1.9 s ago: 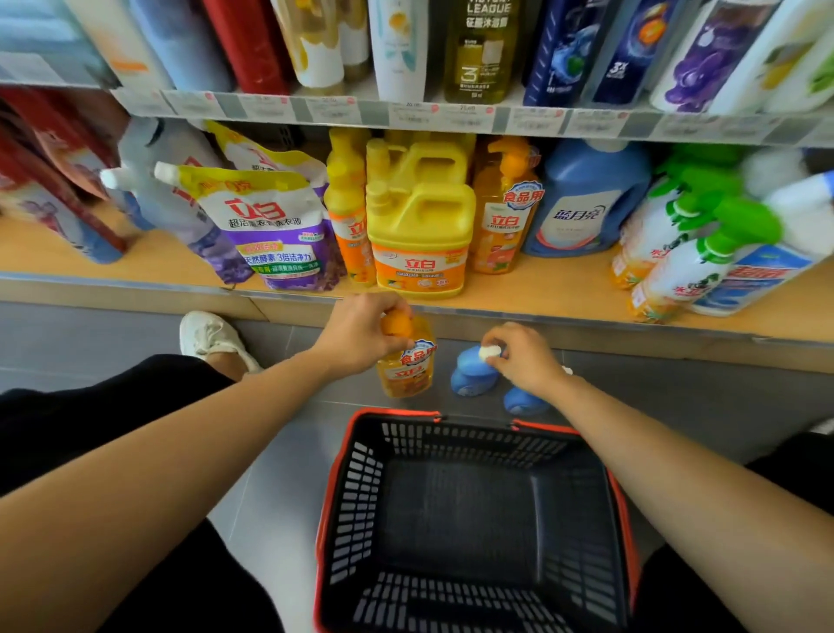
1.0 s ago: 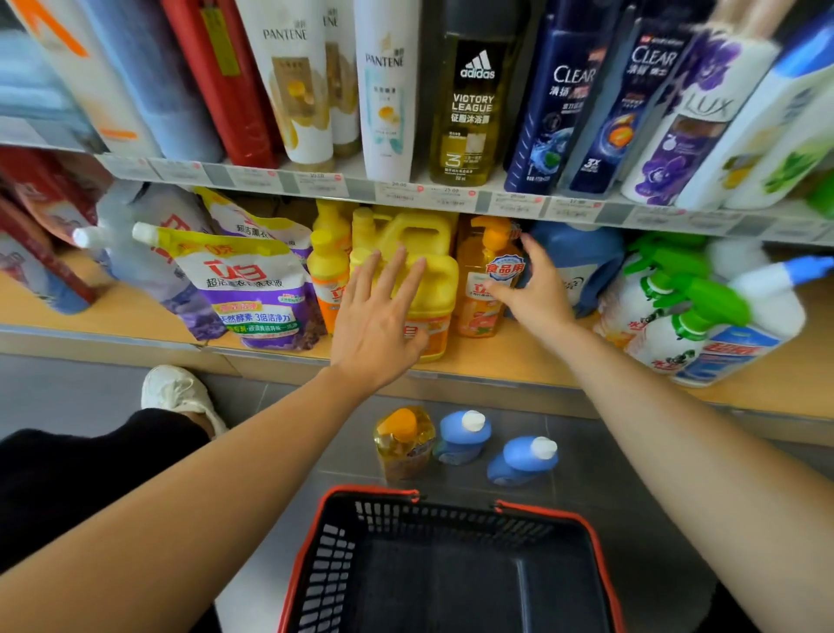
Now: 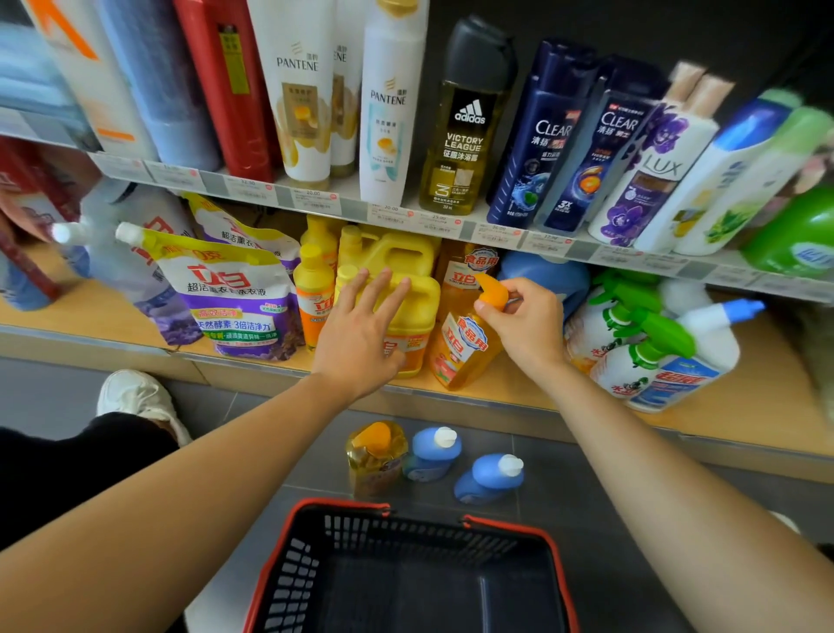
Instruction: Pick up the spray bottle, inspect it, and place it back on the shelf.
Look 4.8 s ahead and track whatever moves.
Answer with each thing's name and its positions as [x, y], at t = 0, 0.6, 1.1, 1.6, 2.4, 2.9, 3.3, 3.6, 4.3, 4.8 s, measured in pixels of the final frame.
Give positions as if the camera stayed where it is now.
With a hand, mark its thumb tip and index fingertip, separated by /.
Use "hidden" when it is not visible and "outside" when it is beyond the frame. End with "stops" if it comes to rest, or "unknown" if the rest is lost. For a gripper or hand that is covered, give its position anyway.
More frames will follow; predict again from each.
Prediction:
orange dish soap pump bottle: [468, 337] [520, 382] [467, 451] [463, 504] [489, 521] [484, 524] [468, 516] [466, 518] [487, 425] [501, 409]
left hand: [406, 351]/[403, 277] [518, 434]/[501, 339] [483, 506]/[473, 387] [518, 543]/[474, 458] [545, 569]/[510, 482] [524, 559]/[511, 478] [524, 553]/[496, 468] [522, 552]/[492, 478] [506, 422]/[488, 395] [486, 409]/[440, 429]
right hand: [478, 300]/[489, 300] [575, 344]/[584, 310] [558, 466]/[561, 429] [532, 418]/[542, 431] [563, 425]/[588, 450] [565, 435]/[554, 400] [569, 426]/[554, 414] [584, 422]/[576, 409] [499, 532]/[511, 422] [557, 477]/[581, 399]

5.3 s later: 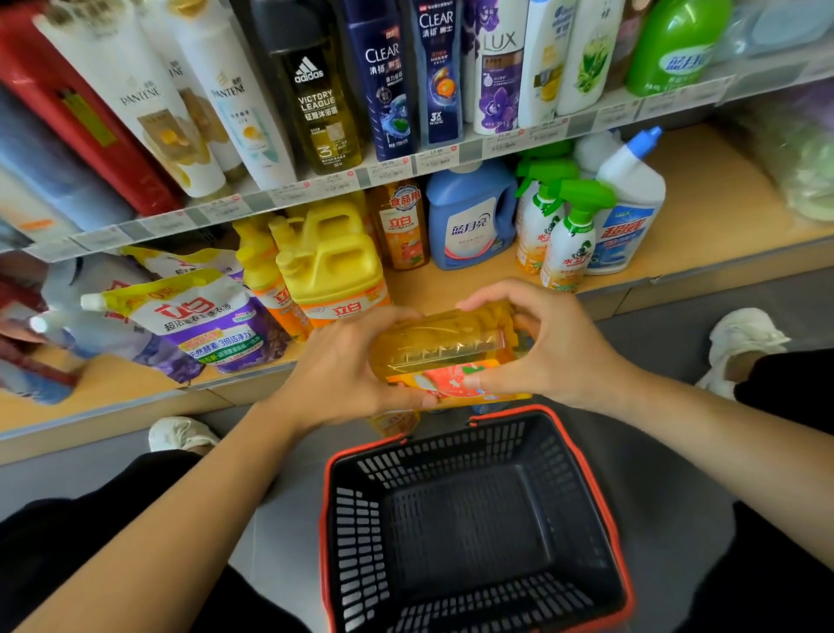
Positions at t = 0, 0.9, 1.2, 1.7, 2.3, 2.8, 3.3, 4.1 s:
orange dish soap pump bottle: [440, 359] [461, 307] [470, 323] [468, 303] [494, 294] [653, 290] [657, 341] [586, 384]
left hand: [438, 400]/[421, 313] [442, 358]/[402, 301] [443, 373]/[411, 306] [452, 350]/[417, 294] [472, 291]/[456, 277] [563, 291]/[573, 297] [568, 254]/[559, 227] [582, 224]/[566, 205]
right hand: [468, 380]/[461, 308] [495, 307]/[502, 290] [499, 299]/[499, 270] [510, 293]/[503, 256] [518, 429]/[506, 397] [614, 379]/[641, 387] [610, 335]/[628, 353] [597, 313]/[614, 282]

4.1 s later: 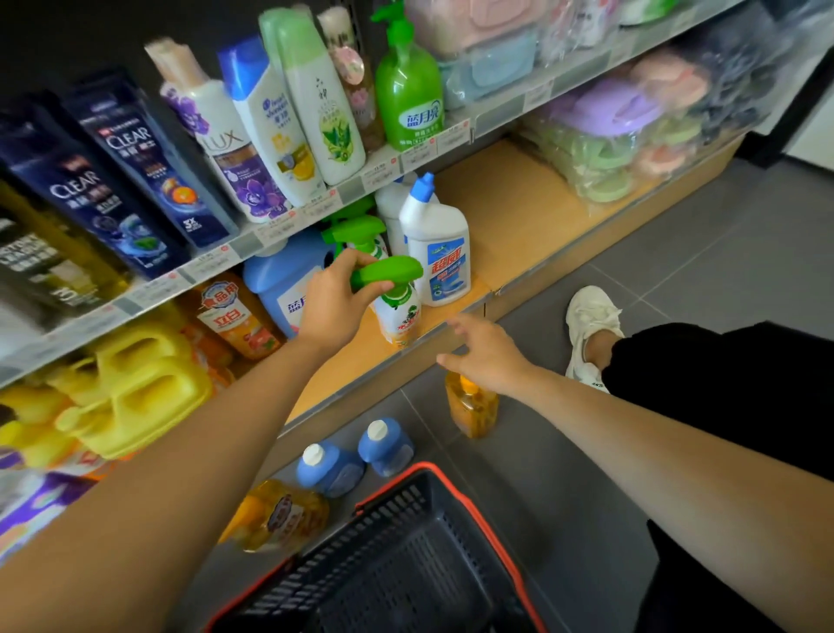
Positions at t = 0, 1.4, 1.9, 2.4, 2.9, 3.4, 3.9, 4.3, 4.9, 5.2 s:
white spray bottle with green trigger: [396, 303] [306, 441] [337, 449] [327, 447] [336, 442] [339, 461] [335, 446] [339, 468] [351, 460] [344, 448]
left hand: [386, 281]/[369, 266] [335, 506]/[293, 447] [349, 506]/[338, 453] [341, 504]/[347, 455] [365, 497]/[334, 436] [240, 414]/[230, 394] [244, 424]/[231, 396] [228, 427]/[214, 406] [238, 416]/[236, 393] [334, 467]/[338, 441]
right hand: [435, 358]/[445, 320] [296, 392]/[300, 390] [315, 354]/[311, 374] [309, 358]/[300, 373] [314, 360]/[315, 378] [310, 396]/[308, 394] [304, 397]/[304, 396] [304, 402]/[300, 415] [307, 395]/[321, 403] [305, 386]/[316, 388]

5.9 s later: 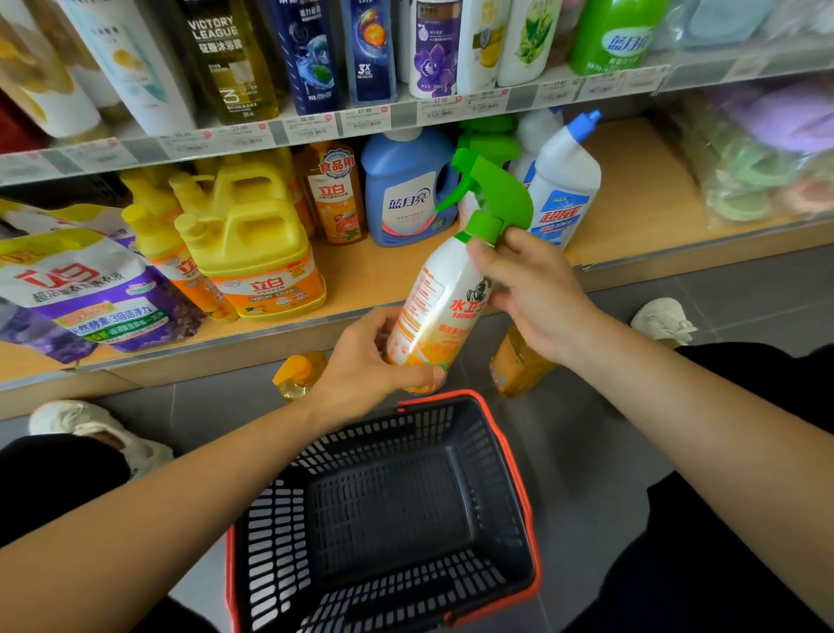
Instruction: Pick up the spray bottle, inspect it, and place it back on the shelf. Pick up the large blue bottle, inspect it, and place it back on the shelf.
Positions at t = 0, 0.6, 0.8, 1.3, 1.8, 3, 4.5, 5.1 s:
white spray bottle with green trigger: [446, 294] [435, 312] [434, 323] [442, 312] [436, 311] [453, 262] [437, 317] [424, 316]
white spray bottle with green trigger: [485, 154] [485, 154] [485, 154] [485, 154] [485, 154] [485, 154] [479, 196] [468, 211]
left hand: [442, 376]/[419, 318] [440, 343]/[422, 267] [425, 306]/[428, 271] [403, 297]/[414, 256] [400, 293]/[390, 273] [398, 283]/[400, 271] [455, 354]/[434, 285] [440, 235]/[423, 216]
right hand: [470, 246]/[465, 248] [436, 365]/[427, 284] [439, 369]/[429, 295] [439, 352]/[437, 278] [433, 342]/[432, 277] [491, 271]/[483, 292] [473, 204]/[494, 179] [475, 180]/[473, 185]

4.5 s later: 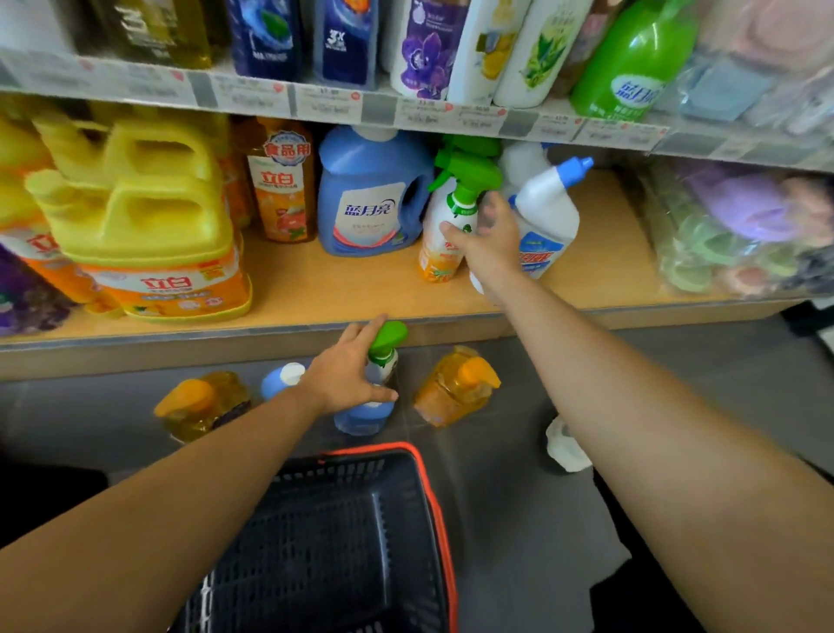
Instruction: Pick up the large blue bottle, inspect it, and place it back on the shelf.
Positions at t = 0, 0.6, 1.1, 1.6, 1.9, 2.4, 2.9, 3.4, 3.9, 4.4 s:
white spray bottle with green trigger: [382, 359] [364, 375] stops
white spray bottle with green trigger: [451, 224] [436, 240] [444, 279] outside [348, 606] outside outside outside [338, 553] [351, 581]
left hand: [396, 397]/[383, 311] [399, 260]/[382, 233] [416, 204]/[418, 190] [337, 325]/[363, 292] [273, 344]/[292, 294] [276, 352]/[271, 315] [266, 347]/[271, 312] [281, 353]/[276, 307] [358, 483]/[365, 398] [355, 476]/[390, 431]
right hand: [442, 230]/[469, 206] [449, 205]/[446, 211] [463, 201]/[449, 191] [384, 331]/[386, 272] [354, 330]/[346, 282] [338, 348]/[328, 302] [347, 347]/[334, 301] [345, 385]/[345, 310] [409, 308]/[419, 247] [413, 280]/[378, 275]

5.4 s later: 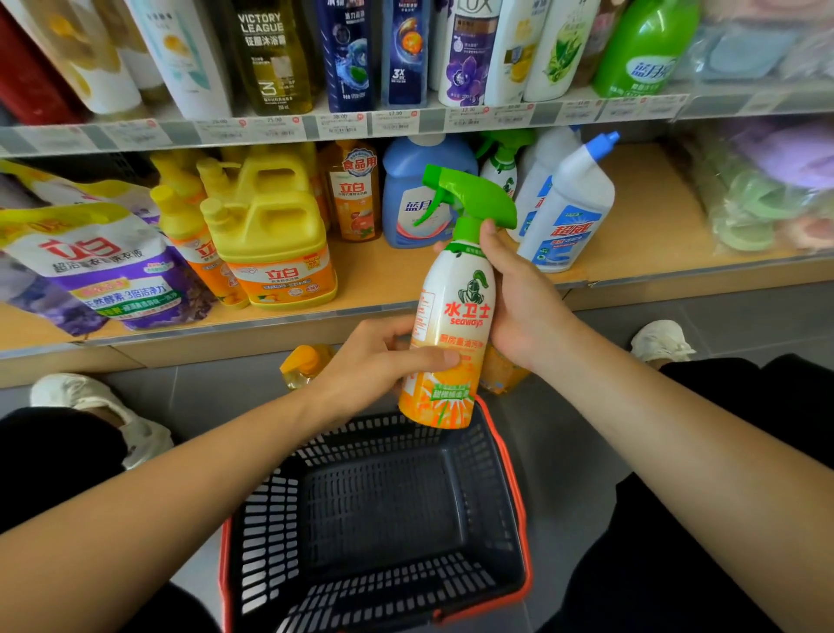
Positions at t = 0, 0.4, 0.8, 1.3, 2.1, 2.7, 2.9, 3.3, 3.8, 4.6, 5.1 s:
orange dish soap pump bottle: [502, 372] [502, 372] [502, 372] [502, 372] [502, 372] [502, 372] [502, 372] [502, 372] [502, 372] [531, 343] [537, 352]
white spray bottle with green trigger: [455, 311] [440, 305] [415, 249] [431, 284] [429, 321] [441, 324] [442, 326] [448, 313] [482, 298] [490, 294] [478, 350]
left hand: [455, 359]/[458, 335] [447, 346]/[446, 323] [410, 297]/[420, 280] [407, 282]/[424, 286] [407, 284]/[415, 264] [405, 328]/[432, 305] [400, 319]/[415, 303] [396, 330]/[396, 303] [421, 377]/[422, 339] [496, 272]/[487, 275] [478, 345]/[489, 316]
right hand: [479, 224]/[452, 227] [462, 243]/[460, 265] [453, 323]/[436, 261] [436, 325]/[446, 235] [418, 345]/[427, 262] [426, 340]/[435, 257] [428, 335]/[435, 245] [451, 292]/[459, 235] [530, 245]/[541, 238] [529, 350]/[527, 323] [538, 353]/[535, 332]

